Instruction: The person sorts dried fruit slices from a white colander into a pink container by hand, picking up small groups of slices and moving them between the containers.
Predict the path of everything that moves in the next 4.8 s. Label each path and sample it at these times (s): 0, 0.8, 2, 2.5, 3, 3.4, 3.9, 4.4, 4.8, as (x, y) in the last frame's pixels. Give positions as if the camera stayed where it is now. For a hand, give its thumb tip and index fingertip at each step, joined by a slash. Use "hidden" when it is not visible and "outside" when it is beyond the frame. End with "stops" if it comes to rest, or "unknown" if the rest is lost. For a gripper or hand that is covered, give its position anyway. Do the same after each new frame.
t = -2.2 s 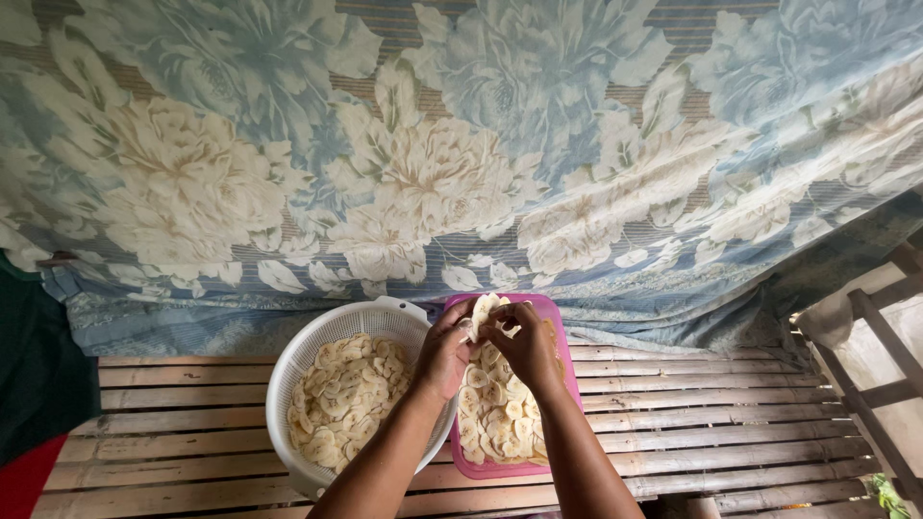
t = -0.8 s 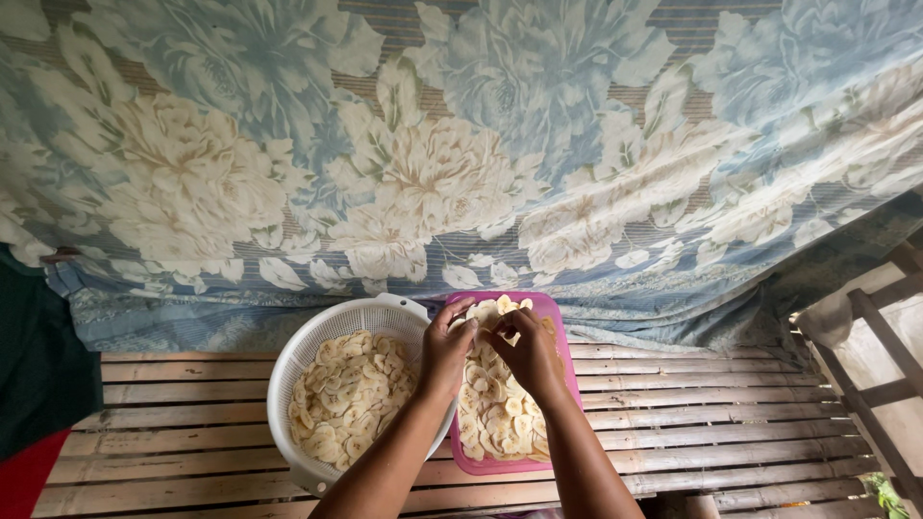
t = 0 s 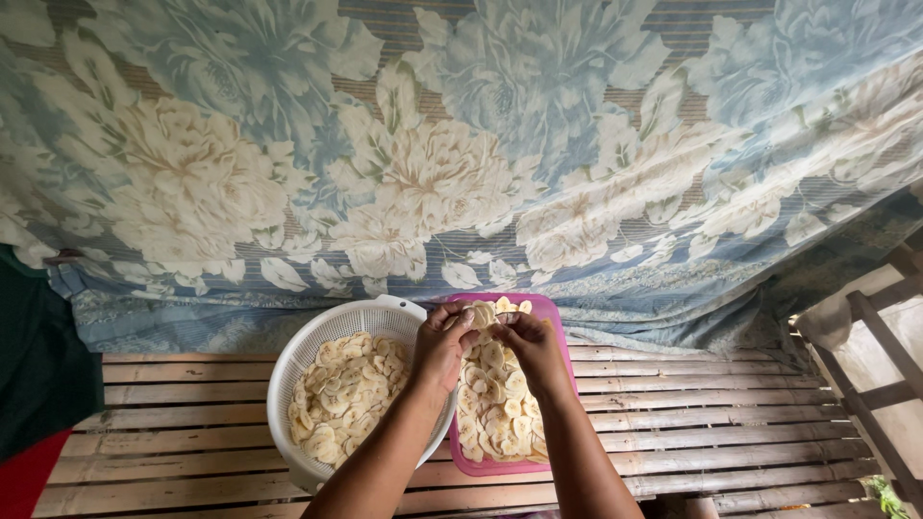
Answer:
handful of banana slices: (483, 317) (487, 321) (489, 318) (501, 325) hidden hidden hidden hidden hidden
left hand: (468, 313)/(468, 306) (477, 317)/(476, 311) (484, 320)/(484, 307) (498, 330)/(496, 317) (459, 303)/(486, 291) (392, 352)/(380, 339) (393, 355)/(401, 343) (410, 349)/(413, 328) (417, 346)/(415, 325)
right hand: (497, 327)/(494, 327) (511, 316)/(502, 320) (530, 306)/(534, 314) (511, 335)/(511, 331) (524, 333)/(527, 332) (510, 340)/(511, 338) (442, 379)/(441, 349) (444, 353)/(443, 338) (431, 339)/(431, 328)

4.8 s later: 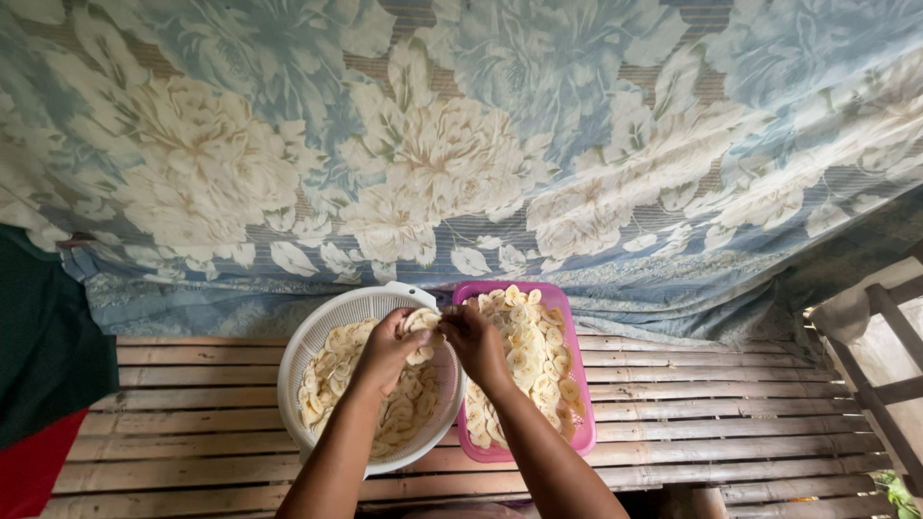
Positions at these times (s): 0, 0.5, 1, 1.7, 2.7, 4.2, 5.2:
handful of banana slices: (420, 333) (423, 335) (440, 328) (463, 328) (445, 305) (480, 314) (484, 324)
left hand: (428, 334)/(427, 313) (421, 330)/(424, 310) (421, 315)/(439, 300) (452, 318)/(458, 296) (445, 317)/(431, 274) (471, 314)/(459, 286) (491, 337)/(497, 314)
right hand: (442, 327)/(443, 316) (435, 320)/(436, 312) (492, 312)/(492, 303) (537, 302)/(534, 288) (465, 329)/(469, 315) (493, 348)/(493, 320) (503, 337)/(496, 314)

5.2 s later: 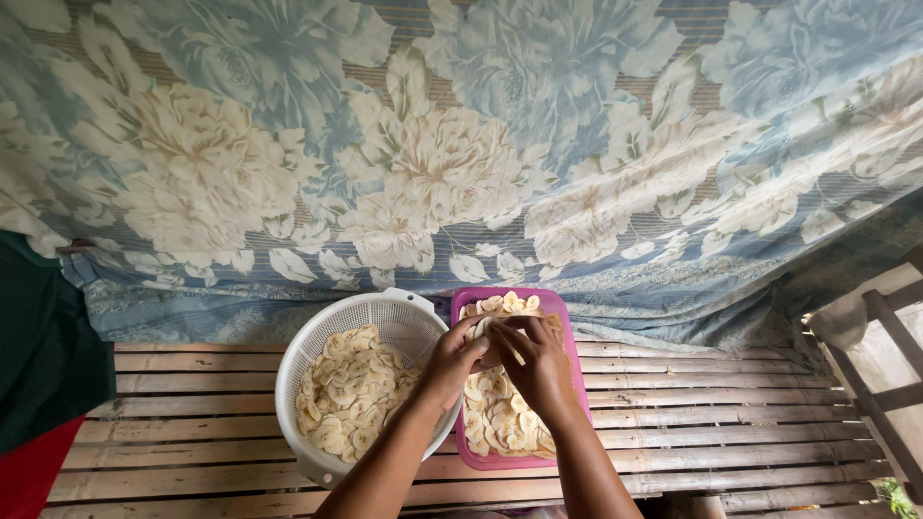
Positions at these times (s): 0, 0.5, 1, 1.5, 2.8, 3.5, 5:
handful of banana slices: (480, 330) (494, 332) (487, 327) (493, 322) (493, 332) (485, 335) (498, 351)
left hand: (487, 343)/(493, 319) (492, 336)/(491, 316) (495, 341)/(486, 311) (500, 336)/(491, 309) (479, 327)/(491, 317) (479, 330)/(491, 315) (495, 339)/(509, 344)
right hand: (499, 344)/(492, 321) (531, 328)/(527, 321) (514, 336)/(509, 337) (519, 329)/(518, 317) (522, 325)/(527, 310) (495, 343)/(498, 332) (511, 354)/(507, 343)

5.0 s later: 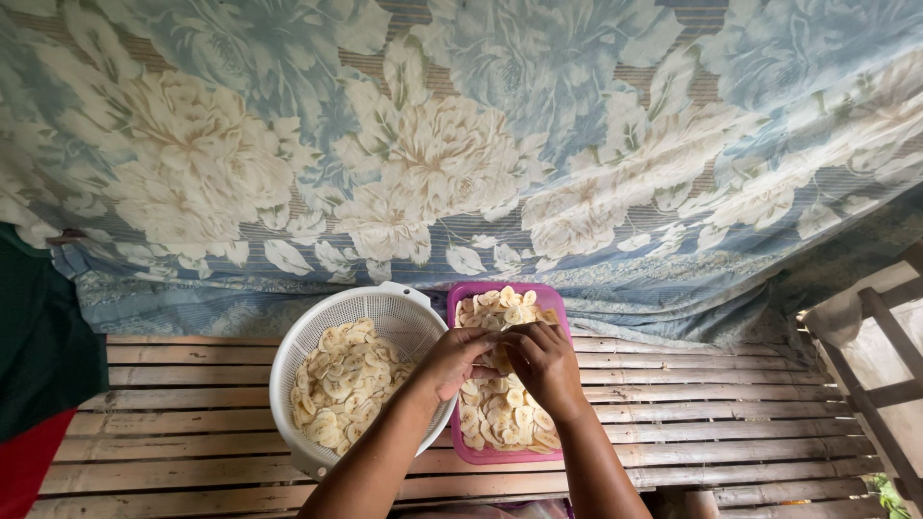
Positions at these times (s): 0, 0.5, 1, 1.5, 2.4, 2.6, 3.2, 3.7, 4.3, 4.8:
handful of banana slices: (495, 346) (493, 343) (487, 322) (496, 318) (491, 314) (494, 312) (498, 314) (493, 303) (482, 291) (493, 288)
left hand: (493, 334)/(506, 339) (491, 334)/(504, 330) (482, 310)/(488, 308) (482, 327)/(491, 302) (490, 325)/(484, 288) (488, 322)/(488, 290) (497, 327)/(502, 303) (486, 310)/(495, 295) (479, 290)/(481, 273) (491, 292)/(483, 267)
right hand: (508, 348)/(504, 338) (503, 345)/(506, 326) (540, 327)/(541, 318) (545, 307)/(543, 297) (503, 322)/(503, 312) (517, 316)/(515, 306) (521, 322)/(519, 318) (519, 295)/(520, 286) (531, 288)/(531, 276) (533, 296)/(533, 286)

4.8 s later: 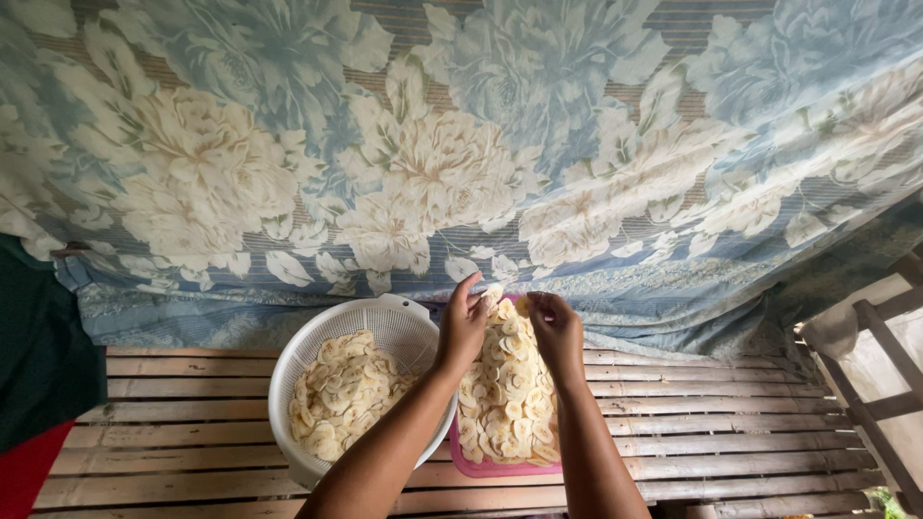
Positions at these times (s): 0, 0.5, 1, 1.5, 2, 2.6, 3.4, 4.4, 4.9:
handful of banana slices: hidden hidden hidden hidden hidden (430, 323) (481, 315) (500, 317) (493, 316)
left hand: (488, 300)/(480, 275) (427, 315)/(427, 317) (401, 368)/(397, 343) (387, 377)/(387, 357) (379, 379)/(389, 357) (423, 326)/(426, 311) (478, 328)/(473, 300) (497, 332)/(493, 307) (482, 316)/(483, 303)
right hand: (530, 304)/(531, 293) (541, 301)/(539, 306) (518, 323)/(517, 317) (444, 382)/(439, 351) (447, 381)/(440, 350) (445, 341)/(442, 322) (525, 329)/(516, 319) (504, 329)/(513, 316) (537, 332)/(534, 326)

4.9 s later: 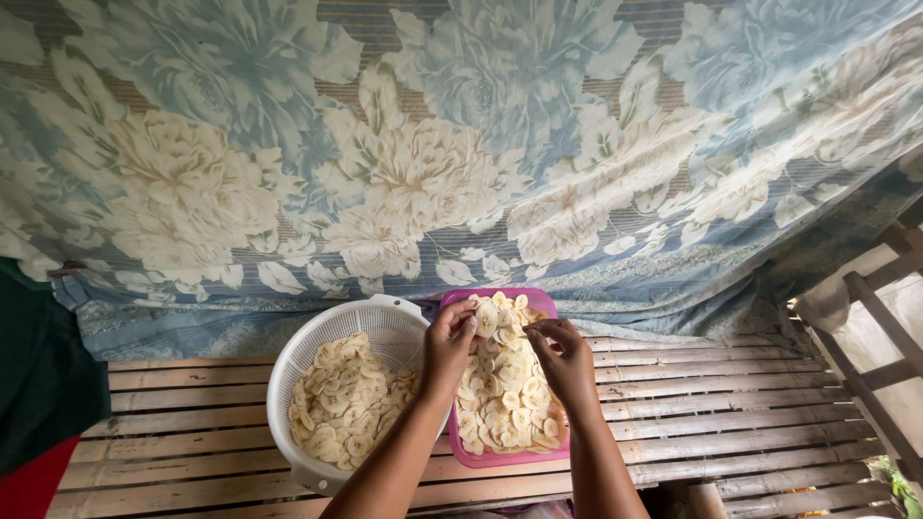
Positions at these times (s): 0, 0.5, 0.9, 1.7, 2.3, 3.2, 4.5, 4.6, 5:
handful of banana slices: (486, 319) (513, 340) (517, 352) (518, 335) (519, 312) hidden hidden hidden hidden
left hand: (475, 320)/(476, 306) (508, 341)/(508, 331) (505, 359)/(515, 346) (510, 344)/(515, 333) (515, 323)/(517, 314) (359, 366)/(342, 343) (362, 403)/(355, 357) (364, 404)/(355, 358) (354, 368)/(354, 349)
right hand: (531, 332)/(527, 326) (524, 335)/(520, 335) (533, 345)/(528, 347) (532, 335)/(527, 334) (561, 303)/(561, 303) (431, 372)/(435, 345) (440, 405)/(422, 376) stops

